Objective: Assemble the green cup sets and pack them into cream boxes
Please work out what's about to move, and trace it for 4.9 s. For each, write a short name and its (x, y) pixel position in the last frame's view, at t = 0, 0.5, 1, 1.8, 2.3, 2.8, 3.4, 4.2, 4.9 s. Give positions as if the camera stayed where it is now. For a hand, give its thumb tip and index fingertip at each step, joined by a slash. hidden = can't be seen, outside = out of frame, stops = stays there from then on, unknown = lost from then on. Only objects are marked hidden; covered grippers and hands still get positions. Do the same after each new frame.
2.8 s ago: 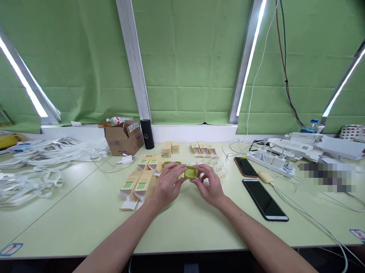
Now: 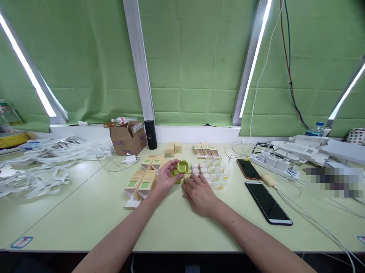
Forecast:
green plastic cup shell: (182, 167) (183, 167) (183, 168) (189, 174) (190, 178) (190, 179) (191, 180) (190, 179) (191, 174)
left hand: (185, 175)/(179, 162) (185, 175)/(179, 162) (185, 176)/(180, 164) (189, 182)/(187, 169) (192, 186)/(191, 173) (192, 187)/(191, 174) (192, 188)/(192, 174) (191, 186)/(191, 174) (190, 181)/(188, 168)
right hand: (185, 194)/(184, 191) (191, 189)/(188, 189) (199, 174)/(195, 173) (198, 177)/(196, 176) (197, 178)/(194, 178) (196, 179)/(194, 180) (196, 178)/(194, 183) (196, 180)/(192, 179) (197, 181)/(193, 168)

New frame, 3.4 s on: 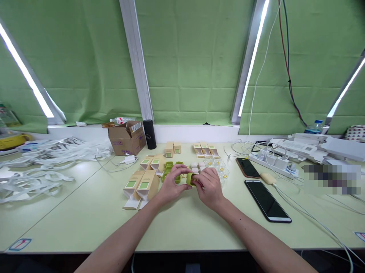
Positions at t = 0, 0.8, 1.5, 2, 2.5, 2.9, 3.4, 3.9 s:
green plastic cup shell: (190, 179) (189, 178) (190, 174) (190, 175) (190, 175) (190, 175) (192, 175) (194, 173)
left hand: (192, 187)/(191, 174) (190, 186)/(190, 173) (189, 181)/(188, 168) (187, 174)/(186, 177) (187, 174)/(186, 179) (187, 174)/(184, 178) (185, 173)/(183, 178) (184, 176)/(185, 168)
right hand: (195, 178)/(193, 182) (195, 180)/(191, 179) (196, 180)/(192, 168) (196, 180)/(193, 170) (196, 181)/(192, 171) (196, 180)/(192, 170) (197, 179)/(193, 170) (199, 179)/(194, 167)

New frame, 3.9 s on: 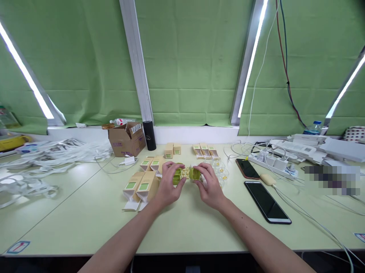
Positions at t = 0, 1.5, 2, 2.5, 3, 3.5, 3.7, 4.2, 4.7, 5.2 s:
green plastic cup shell: (194, 174) (191, 176) (191, 176) (191, 176) (190, 175) (190, 178) (193, 176) (191, 179) (180, 166) (179, 165)
left hand: (184, 177)/(185, 169) (187, 181)/(189, 170) (188, 181)/(189, 170) (188, 181)/(189, 170) (186, 177)/(186, 171) (184, 173)/(183, 184) (184, 174)/(185, 173) (190, 184)/(192, 173) (182, 173)/(177, 161) (178, 169)/(175, 161)
right hand: (199, 180)/(194, 168) (196, 182)/(188, 176) (196, 182)/(189, 179) (196, 182)/(189, 177) (194, 183)/(192, 169) (193, 184)/(190, 171) (195, 181)/(193, 170) (195, 179)/(192, 169) (207, 176)/(205, 175) (209, 186)/(207, 181)

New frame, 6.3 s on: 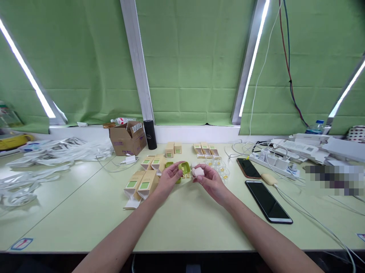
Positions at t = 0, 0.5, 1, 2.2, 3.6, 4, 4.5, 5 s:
green plastic cup shell: (184, 168) (187, 171) (188, 173) stops
pale pink rounded insert: (198, 172) (198, 172) (195, 174) (195, 175) (192, 177) stops
left hand: (183, 170)/(185, 163) (187, 172)/(186, 166) (190, 178)/(187, 170) (193, 182)/(192, 167) (194, 177)/(197, 174) stops
right hand: (198, 177)/(196, 170) (196, 174)/(198, 167) (195, 173)/(192, 173) (194, 173)/(191, 170) stops

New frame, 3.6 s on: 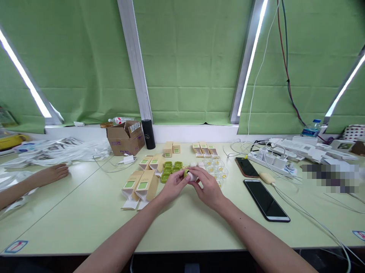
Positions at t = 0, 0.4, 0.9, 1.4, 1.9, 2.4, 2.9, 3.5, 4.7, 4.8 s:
green plastic cup shell: (186, 174) (186, 174) (186, 174) (186, 173) (185, 174) (185, 173) (189, 173) (190, 171) (178, 164) (178, 164)
pale pink rounded insert: (190, 177) (190, 177) (189, 177) (189, 176) (189, 175) (188, 174) (189, 175) (193, 169) (183, 166) (183, 167)
left hand: (193, 177)/(195, 173) (191, 177)/(194, 171) (192, 176)/(194, 172) (191, 176)/(194, 171) (192, 177)/(191, 169) (191, 176)/(191, 169) (190, 175)/(192, 170) (183, 175)/(187, 166) (180, 167)/(181, 168) (180, 166)/(181, 169)
right hand: (192, 180)/(187, 171) (192, 180)/(188, 171) (193, 180)/(187, 171) (194, 180)/(187, 170) (193, 180)/(188, 167) (192, 180)/(187, 168) (193, 180)/(192, 168) (196, 171)/(197, 168) (218, 185)/(219, 182) (222, 187)/(221, 185)

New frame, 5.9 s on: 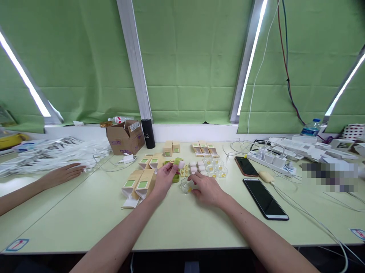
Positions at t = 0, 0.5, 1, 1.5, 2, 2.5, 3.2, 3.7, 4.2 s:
green plastic cup shell: (177, 162) (175, 161) (177, 162) (177, 162) (180, 164) (182, 166) (185, 170) stops
pale pink rounded insert: (181, 165) (179, 163) (181, 165) (181, 165) (183, 167) (185, 170) (187, 173) (189, 175) (188, 176)
clear cup with yellow print: (186, 185) (187, 180) (191, 173) (191, 170) (191, 170) (189, 176) stops
left hand: (178, 164)/(179, 168) (175, 164)/(178, 167) (176, 165)/(179, 168) (177, 166)/(179, 165) (179, 168)/(178, 161) (183, 167)/(183, 170) (185, 169)/(184, 171) (187, 172)/(185, 172) (187, 173)/(185, 173)
right hand: (197, 190)/(190, 183) (190, 181)/(191, 183) (195, 171)/(193, 166) (194, 174)/(196, 165) (194, 175)/(196, 163) (194, 172)/(190, 171) (192, 175)/(188, 172) stops

